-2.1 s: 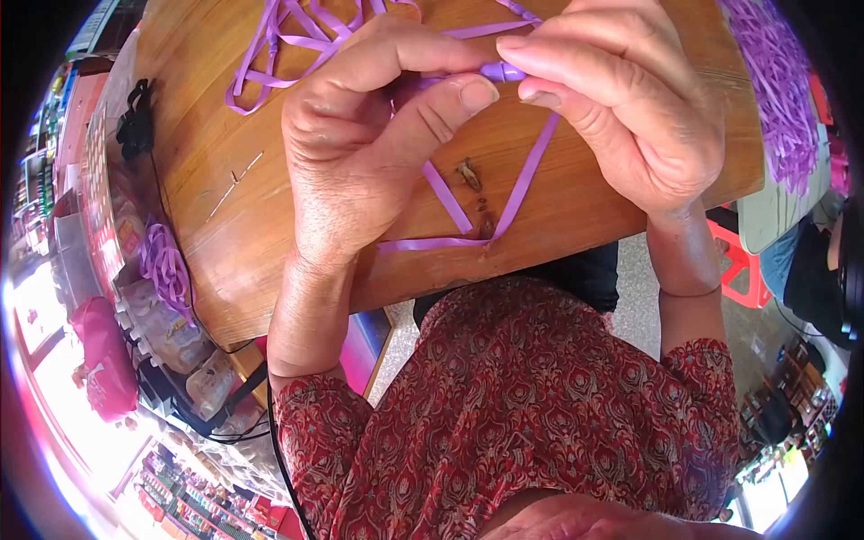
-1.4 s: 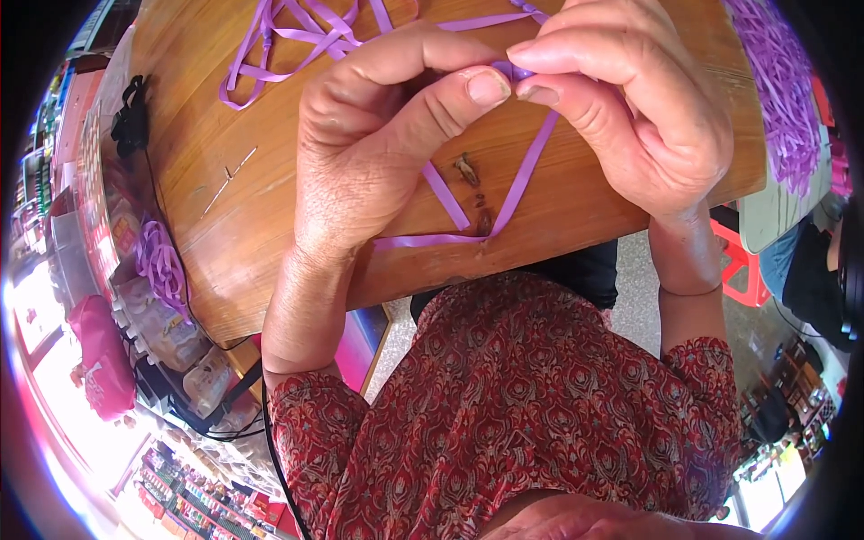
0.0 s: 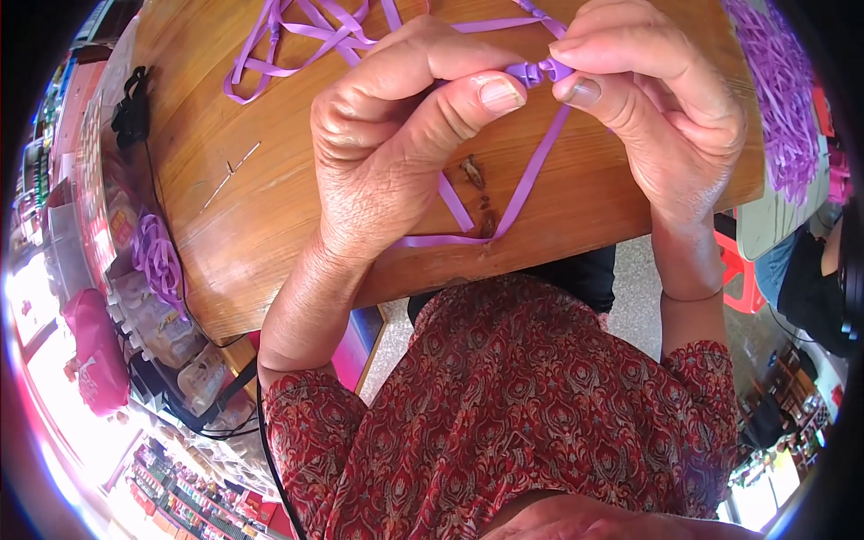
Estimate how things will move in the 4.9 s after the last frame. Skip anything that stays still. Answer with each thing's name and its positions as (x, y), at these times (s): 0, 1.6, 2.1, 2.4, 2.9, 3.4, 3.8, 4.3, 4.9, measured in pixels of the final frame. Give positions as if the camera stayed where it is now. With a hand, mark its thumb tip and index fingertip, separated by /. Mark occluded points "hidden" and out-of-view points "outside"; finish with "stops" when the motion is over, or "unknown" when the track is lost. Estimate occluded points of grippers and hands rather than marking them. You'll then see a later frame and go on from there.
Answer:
purple ribbon lanyard with plastic clasp: (537, 73) (531, 82) (541, 90) (542, 94) (560, 106) (549, 83) (543, 84) (539, 102) (538, 108)
left hand: (493, 90)/(501, 57) (507, 101)/(516, 75) (504, 105)/(504, 74) (511, 110)/(513, 79) (530, 126)/(538, 104) (519, 109)/(532, 76) (527, 102)/(542, 63) (520, 111)/(516, 80) (522, 119)/(531, 93)
right hand: (564, 104)/(562, 62) (545, 92)/(549, 58) (583, 98)/(577, 76) (586, 86)/(594, 52) (572, 99)/(575, 52) (579, 109)/(562, 62) (545, 127)/(543, 65) (537, 141)/(550, 83) (545, 96)/(565, 111)

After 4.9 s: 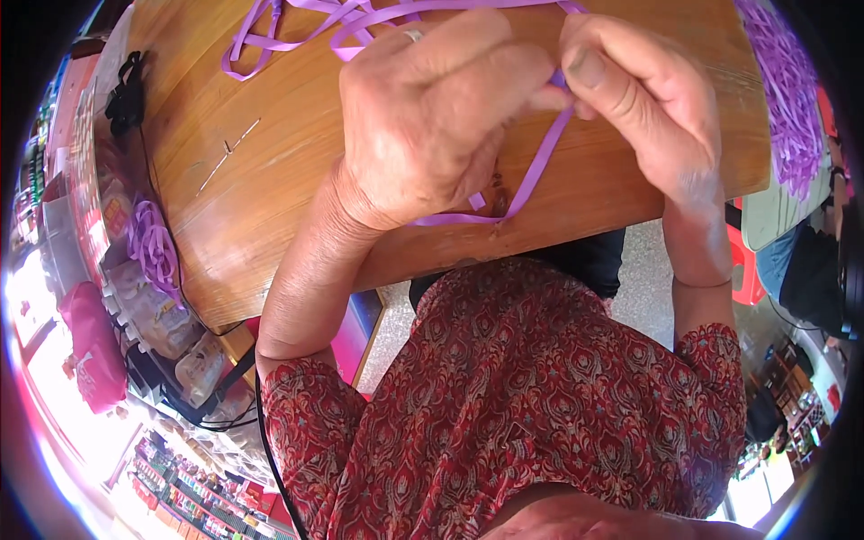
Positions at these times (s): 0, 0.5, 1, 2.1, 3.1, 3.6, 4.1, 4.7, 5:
purple ribbon lanyard with plastic clasp: (559, 81) (539, 50) outside outside outside outside outside outside outside
left hand: (542, 93)/(553, 66) (527, 63)/(532, 38) outside outside (472, 7)/outside (451, 11)/outside outside (437, 2)/outside (444, 9)/outside
right hand: (570, 69)/(585, 86) (575, 89)/outside (510, 88)/(514, 65) outside (536, 37)/outside (510, 9)/outside outside outside outside

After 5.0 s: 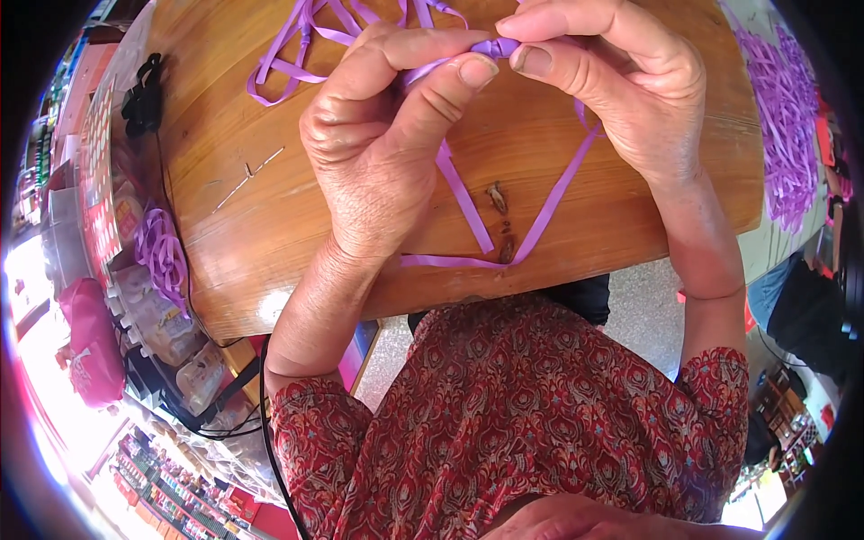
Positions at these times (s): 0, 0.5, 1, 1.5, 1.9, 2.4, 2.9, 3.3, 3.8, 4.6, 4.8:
purple ribbon lanyard with plastic clasp: (497, 49) (498, 60) (514, 74) (506, 58) (503, 57) (506, 79) (500, 66) (502, 68) (516, 94) (509, 66) (507, 68)
left hand: (473, 74)/(471, 45) (468, 82)/(469, 58) (485, 89)/(491, 67) (477, 81)/(473, 57) (479, 79)/(470, 55) (482, 99)/(487, 77) (480, 93)/(476, 64) (481, 94)/(478, 66) (497, 109)/(504, 93) (481, 87)/(479, 65) (480, 87)/(481, 63)
right hand: (537, 71)/(518, 30) (533, 73)/(523, 50) (541, 88)/(525, 56) (533, 74)/(512, 16) (549, 82)/(529, 22) (555, 106)/(550, 49) (537, 99)/(528, 21) (544, 102)/(530, 20) (546, 112)/(545, 87) (532, 86)/(519, 14) (559, 91)/(543, 22)

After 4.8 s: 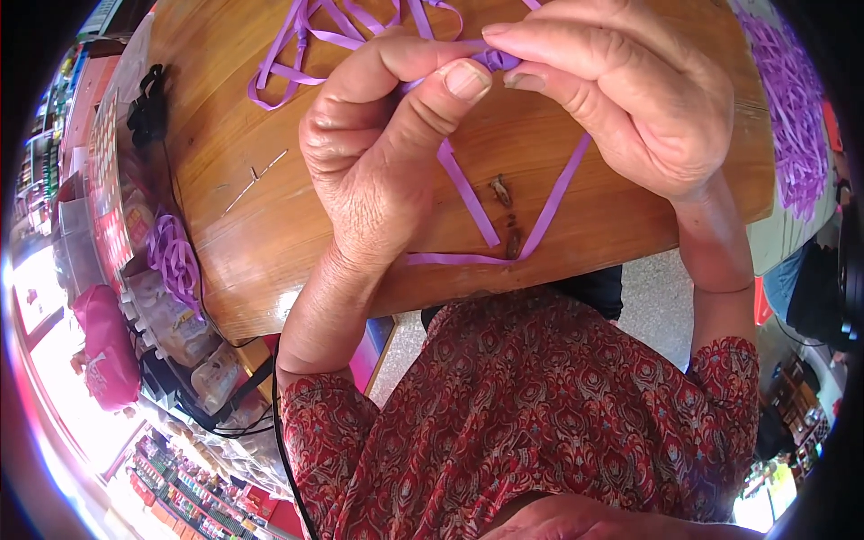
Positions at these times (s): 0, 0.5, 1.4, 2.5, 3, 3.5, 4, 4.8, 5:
purple ribbon lanyard with plastic clasp: (495, 59) (507, 66) (515, 99) (490, 55) (477, 46) (481, 47) (563, 377) (623, 434) (610, 446)
left hand: (471, 81)/(469, 56) (471, 86)/(474, 65) (493, 111)/(494, 91) (467, 75)/(464, 46) (444, 71)/(448, 38) (441, 81)/(441, 46) (545, 405)/(575, 408) (597, 430)/(616, 435) (571, 383)/(593, 379)
right hand: (551, 79)/(528, 10) (558, 81)/(542, 32) (548, 119)/(533, 88) (541, 62)/(510, 46) (586, 112)/(591, 79) (548, 47)/outside (606, 347)/(584, 135) (615, 436)/(632, 442) (749, 437)/(758, 427)

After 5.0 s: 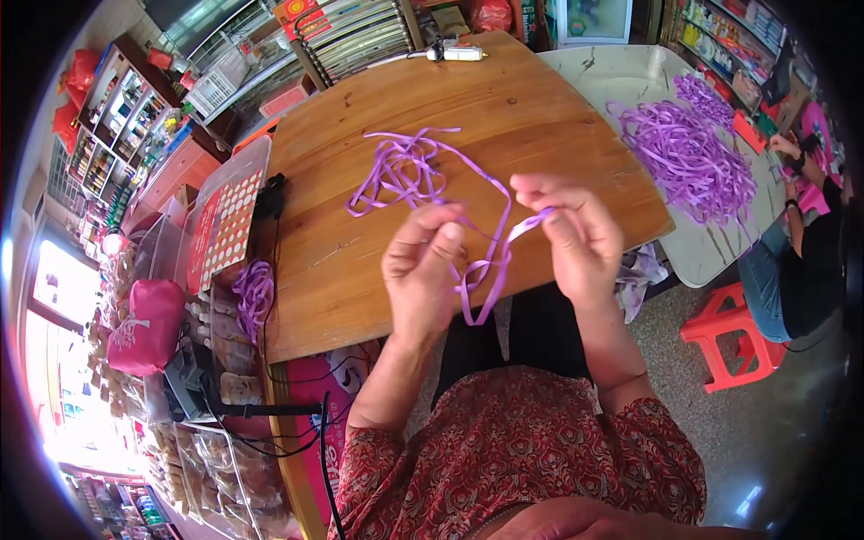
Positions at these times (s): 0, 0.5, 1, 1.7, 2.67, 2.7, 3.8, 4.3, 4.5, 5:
purple ribbon lanyard with plastic clasp: (489, 265) (490, 264) (485, 271) (453, 178) (453, 189) (453, 188) (457, 186) (456, 191) stops
left hand: (453, 226)/(454, 215) (399, 190)/(393, 180) (451, 192)/(455, 187) (440, 189)/(439, 179) (455, 200)/(450, 184) (455, 201)/(450, 185) (446, 198)/(445, 188) (450, 200)/(447, 190) (455, 205)/(449, 191) (452, 209)/(448, 195)
right hand: (548, 216)/(536, 203) (572, 168)/(557, 150) (526, 180)/(514, 167) (464, 175)/(447, 163) (461, 188)/(449, 167) (463, 189)/(450, 167) (470, 192)/(460, 174) (468, 193)/(458, 182) stops

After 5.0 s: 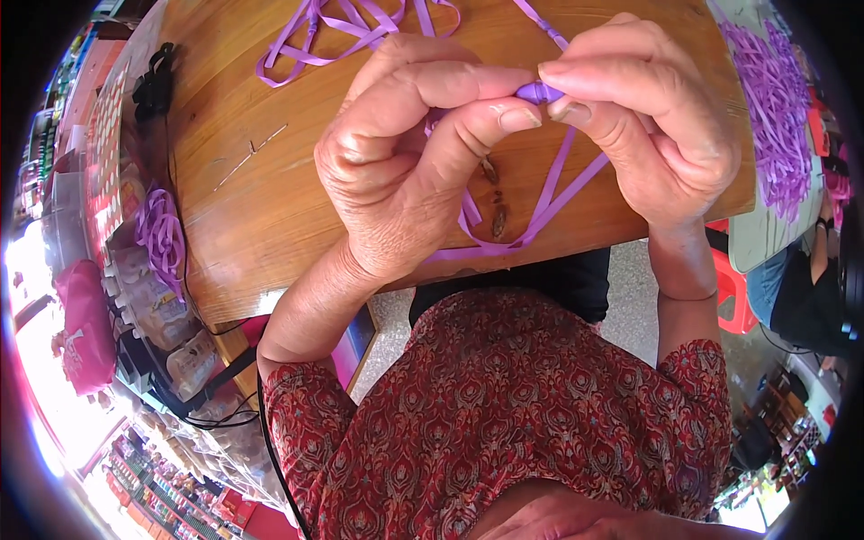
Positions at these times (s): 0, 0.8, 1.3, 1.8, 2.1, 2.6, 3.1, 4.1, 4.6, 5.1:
purple ribbon lanyard with plastic clasp: (539, 93) (544, 122) (540, 96) (541, 99) (537, 97) (532, 106) (531, 94) (530, 103) (533, 105) (534, 90)
left hand: (505, 112)/(506, 81) (524, 139)/(519, 121) (510, 115)/(505, 90) (512, 125)/(510, 100) (508, 123)/(504, 99) (512, 124)/(509, 103) (513, 121)/(506, 102) (510, 119)/(504, 100) (510, 113)/(509, 105) (500, 106)/(499, 92)
right hand: (562, 104)/(555, 65) (562, 139)/(555, 101) (565, 111)/(563, 71) (576, 101)/(551, 39) (548, 97)/(548, 41) (581, 78)/(576, 57) (542, 122)/(522, 93) (538, 113)/(543, 79) (540, 102)/(552, 90) (545, 121)/(545, 67)

